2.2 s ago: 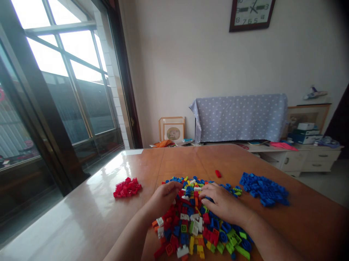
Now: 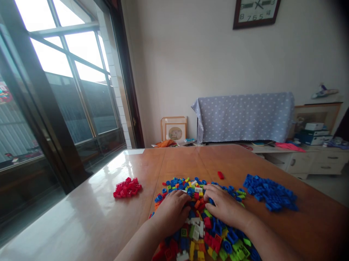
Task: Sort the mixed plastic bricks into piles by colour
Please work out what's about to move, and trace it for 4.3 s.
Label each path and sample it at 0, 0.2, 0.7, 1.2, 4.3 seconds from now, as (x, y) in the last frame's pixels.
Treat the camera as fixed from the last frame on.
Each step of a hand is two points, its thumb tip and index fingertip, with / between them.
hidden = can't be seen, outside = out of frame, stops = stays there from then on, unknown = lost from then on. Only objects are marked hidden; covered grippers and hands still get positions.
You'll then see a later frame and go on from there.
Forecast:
left hand: (189, 209)/(195, 204) (189, 209)/(195, 205) (191, 203)/(195, 197) (196, 202)/(198, 204) unknown
right hand: (211, 205)/(208, 204) (210, 205)/(207, 204) (211, 197)/(211, 196) (207, 199)/(206, 198) (246, 165)/(244, 166)

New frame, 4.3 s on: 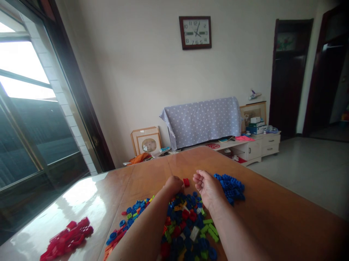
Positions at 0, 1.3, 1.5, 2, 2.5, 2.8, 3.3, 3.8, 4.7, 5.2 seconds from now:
right hand: (199, 171)/(198, 172) (185, 181)/(186, 184) (184, 182)/(184, 185) (181, 185)/(182, 189) (180, 186)/(180, 191) (180, 187)/(181, 190) (178, 189)/(180, 192) (176, 191)/(178, 194) (175, 193)/(177, 195) (175, 195)/(177, 199)

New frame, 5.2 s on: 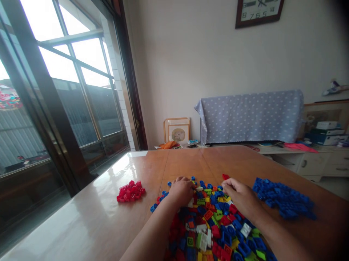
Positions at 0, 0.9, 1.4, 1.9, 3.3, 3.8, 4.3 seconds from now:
narrow blue brick: (170, 183) (170, 183) (170, 183) hidden (158, 179) stops
right hand: (224, 185)/(224, 189) (217, 193)/(216, 198) (218, 191)/(218, 197) stops

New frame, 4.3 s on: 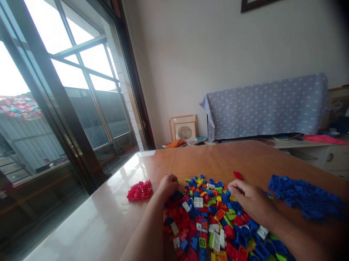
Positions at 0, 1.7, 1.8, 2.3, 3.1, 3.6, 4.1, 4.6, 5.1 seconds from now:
small blue brick: hidden hidden hidden hidden hidden (219, 183) (257, 171) hidden hidden
left hand: (176, 185)/(177, 181) (202, 170)/(198, 169) (197, 169)/(193, 168) (181, 176)/(182, 173) (192, 186)/(194, 183) (215, 184)/(216, 178) (223, 184)/(221, 170) (206, 171)/(203, 166) (198, 169)/(198, 166)

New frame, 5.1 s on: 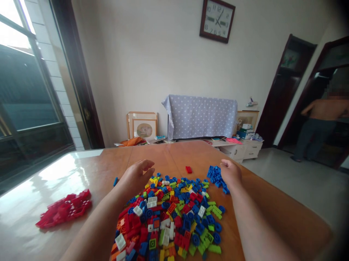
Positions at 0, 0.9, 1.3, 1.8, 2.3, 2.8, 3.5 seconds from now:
small blue brick: hidden (182, 191) (183, 187) (200, 177) (211, 171) hidden hidden
left hand: (155, 169)/(155, 166) (165, 193)/(169, 190) (164, 188)/(167, 187) (165, 181)/(166, 182) (165, 179)/(165, 181) (171, 176)/(169, 180) (177, 179)/(174, 177)
right hand: (222, 164)/(221, 161) (183, 198)/(181, 191) (187, 189)/(184, 187) unknown

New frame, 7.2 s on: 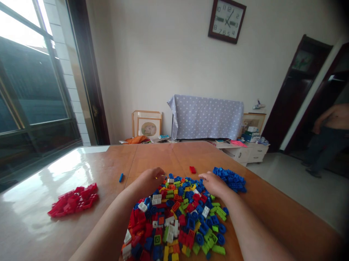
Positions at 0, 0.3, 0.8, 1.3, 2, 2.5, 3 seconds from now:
small blue brick: hidden hidden hidden hidden hidden (197, 183) (207, 174)
right hand: (205, 181)/(199, 178) (206, 183)/(202, 181) (227, 170)/(225, 169) (229, 171)/(226, 169) (217, 169)/(214, 168) (201, 184)/(200, 184) (207, 176)/(207, 175)

